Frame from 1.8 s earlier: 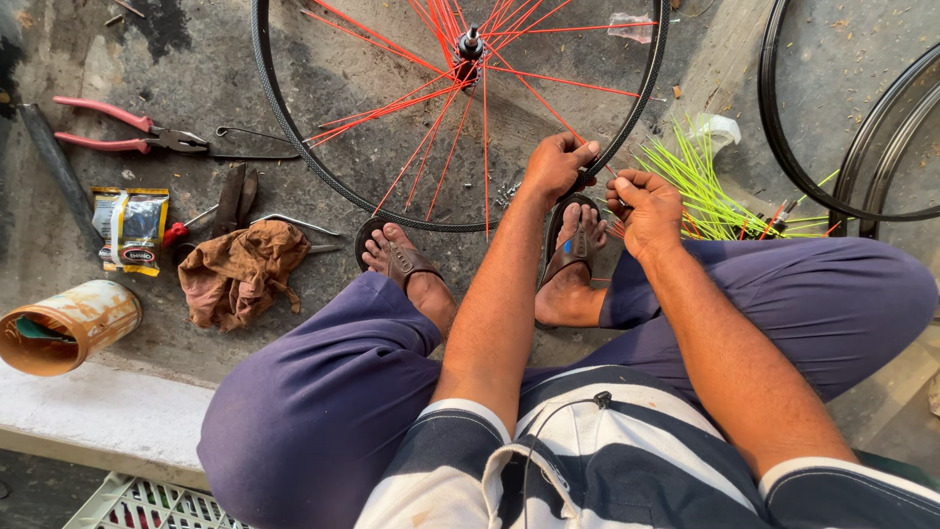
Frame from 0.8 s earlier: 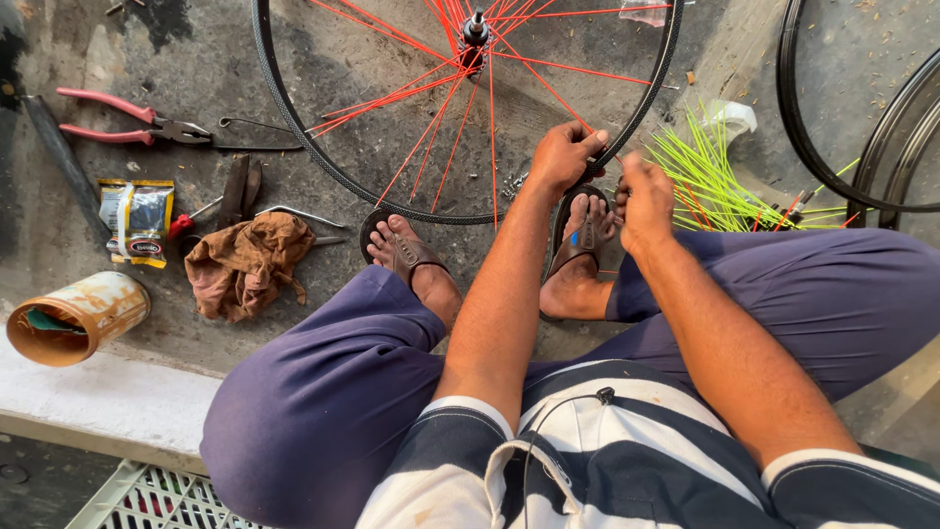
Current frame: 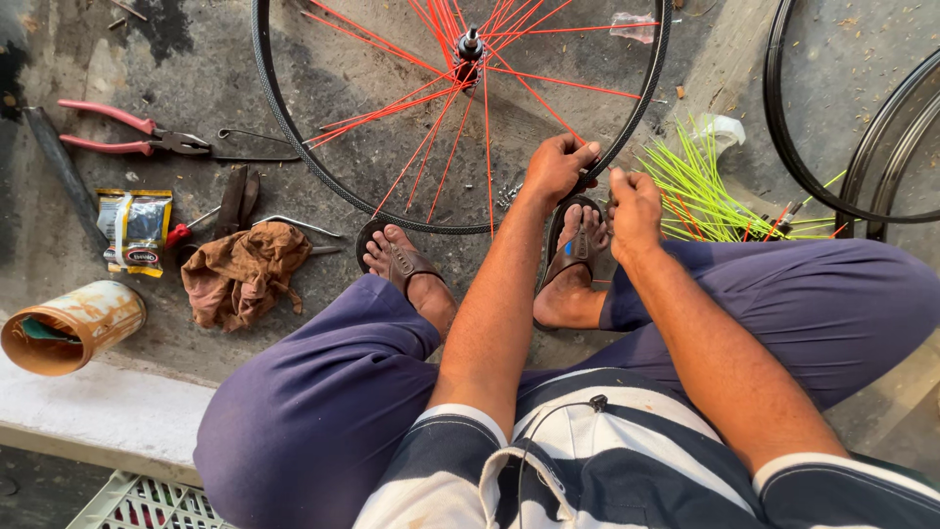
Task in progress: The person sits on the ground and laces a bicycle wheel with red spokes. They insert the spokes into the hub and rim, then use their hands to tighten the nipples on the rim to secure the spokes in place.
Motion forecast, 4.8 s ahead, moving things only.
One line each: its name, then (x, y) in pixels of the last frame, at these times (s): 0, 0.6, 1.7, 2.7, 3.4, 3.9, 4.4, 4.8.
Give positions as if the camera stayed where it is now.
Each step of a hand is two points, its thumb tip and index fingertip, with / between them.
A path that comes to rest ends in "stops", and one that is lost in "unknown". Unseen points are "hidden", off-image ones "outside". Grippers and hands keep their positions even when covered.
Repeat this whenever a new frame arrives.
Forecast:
black bicycle wheel with red spokes: (464, 62) (474, 48) (459, 42) (469, 29) (483, 50) (474, 53) (472, 57) (468, 68)
left hand: (598, 142)/(592, 158) (588, 123)/(577, 147) (397, 139)/(399, 131) (560, 141)/(555, 150) (622, 143)/(614, 154) (614, 135)/(614, 147) (611, 135)/(604, 151) (610, 133)/(605, 146)
right hand: (622, 166)/(618, 181) (589, 153)/(596, 166) (555, 169)/(563, 182) (597, 126)/(605, 136) (678, 144)/(673, 138) (641, 161)/(643, 152) (634, 156)/(639, 151) (637, 140)/(634, 164)

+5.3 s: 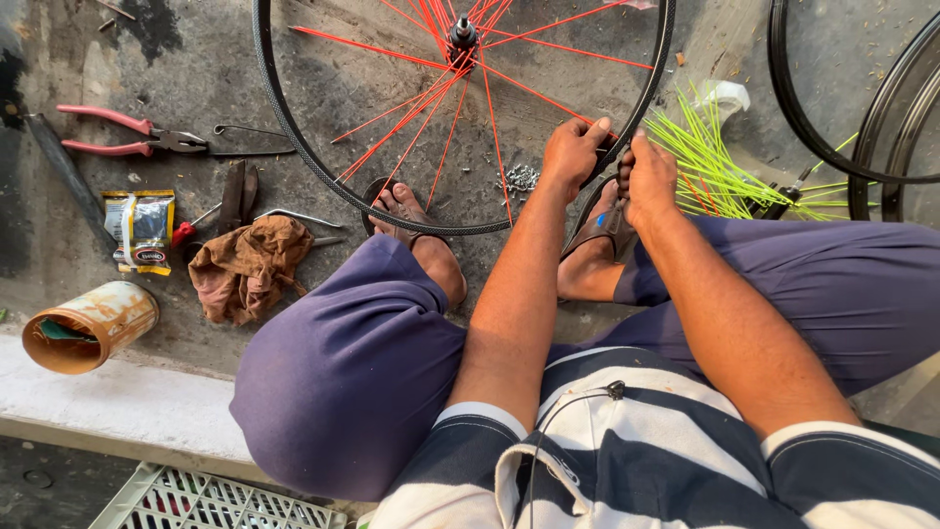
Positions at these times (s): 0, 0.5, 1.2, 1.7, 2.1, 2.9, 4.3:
black bicycle wheel with red spokes: (463, 53) (464, 51) (464, 48) (469, 50) (470, 50) (480, 40) (485, 50)
left hand: (608, 120)/(605, 135) (607, 121)/(604, 139) (604, 122)/(606, 140) (600, 118)/(605, 136) (617, 134)/(621, 142) (562, 82)/(539, 77) (607, 134)/(608, 153)
right hand: (640, 127)/(633, 157) (649, 130)/(632, 144) (644, 127)/(630, 155) (636, 141)/(627, 142) (634, 155)/(627, 142) (649, 127)/(639, 139) (671, 113)/(666, 125)

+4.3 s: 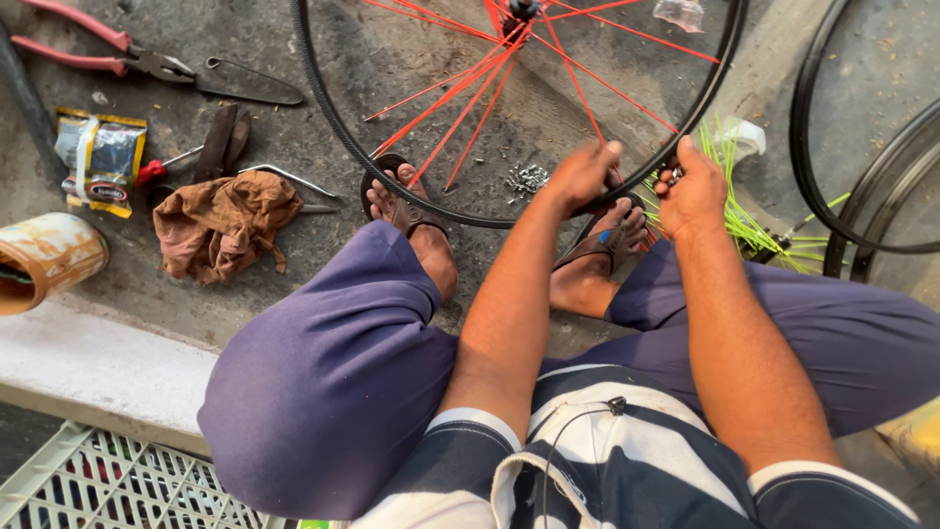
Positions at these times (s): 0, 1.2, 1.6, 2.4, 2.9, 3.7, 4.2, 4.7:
black bicycle wheel with red spokes: (517, 35) (507, 16) stops
left hand: (621, 148)/(617, 166) (628, 125)/(623, 146) stops
right hand: (688, 140)/(680, 150) (644, 179)/(646, 169) (641, 177)/(644, 170) (643, 176)/(647, 171) (657, 157)/(642, 178) (656, 154)/(645, 171) (650, 159)/(641, 166) (648, 162)/(642, 173)

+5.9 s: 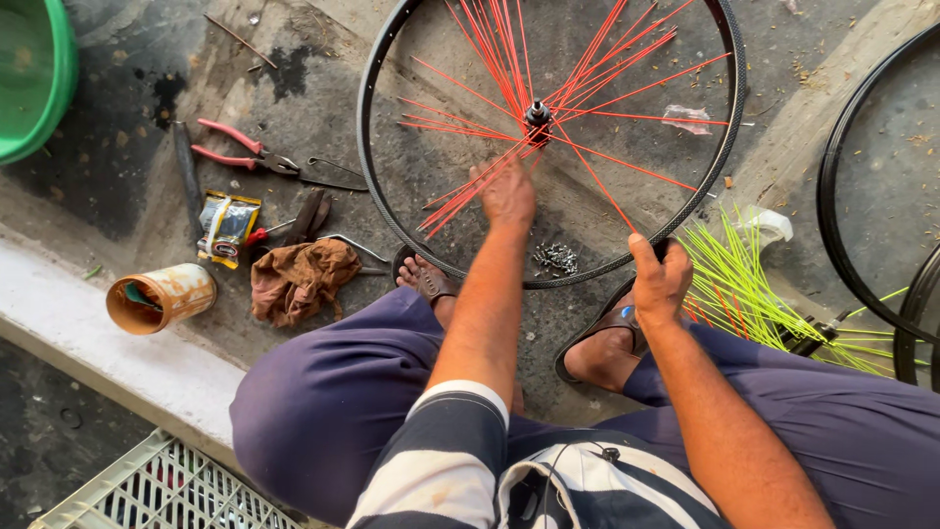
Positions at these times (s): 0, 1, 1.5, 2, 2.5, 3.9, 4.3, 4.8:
black bicycle wheel with red spokes: (546, 126) (542, 119) (535, 112) (537, 114) (538, 120) (533, 116) (531, 106) (548, 99)
left hand: (517, 167)/(514, 156) (587, 157)/(562, 110) (555, 157)/(548, 151) (539, 138)/(546, 143) (547, 144)/(539, 161) (463, 146)/(434, 152) (593, 185)/(590, 195) (617, 220)/(615, 235)
right hand: (636, 237)/(639, 238) (622, 246)/(637, 249) (627, 232)/(637, 242) (632, 230)/(642, 244) (630, 239)/(638, 250) (630, 228)/(640, 240) (626, 220)/(639, 231) (687, 205)/(687, 214)

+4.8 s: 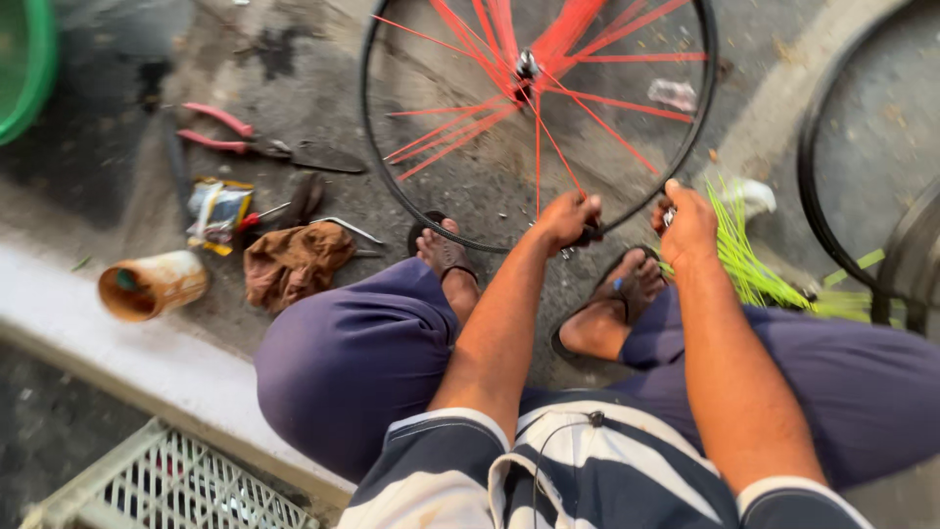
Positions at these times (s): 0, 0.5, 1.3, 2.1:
left hand: (604, 197)/(603, 212) (648, 194)/(643, 211) (648, 195)/(644, 209) (647, 203)/(636, 209)
right hand: (671, 179)/(671, 188) (717, 222)/(710, 211) (673, 228)/(680, 228) (652, 219)/(650, 222)

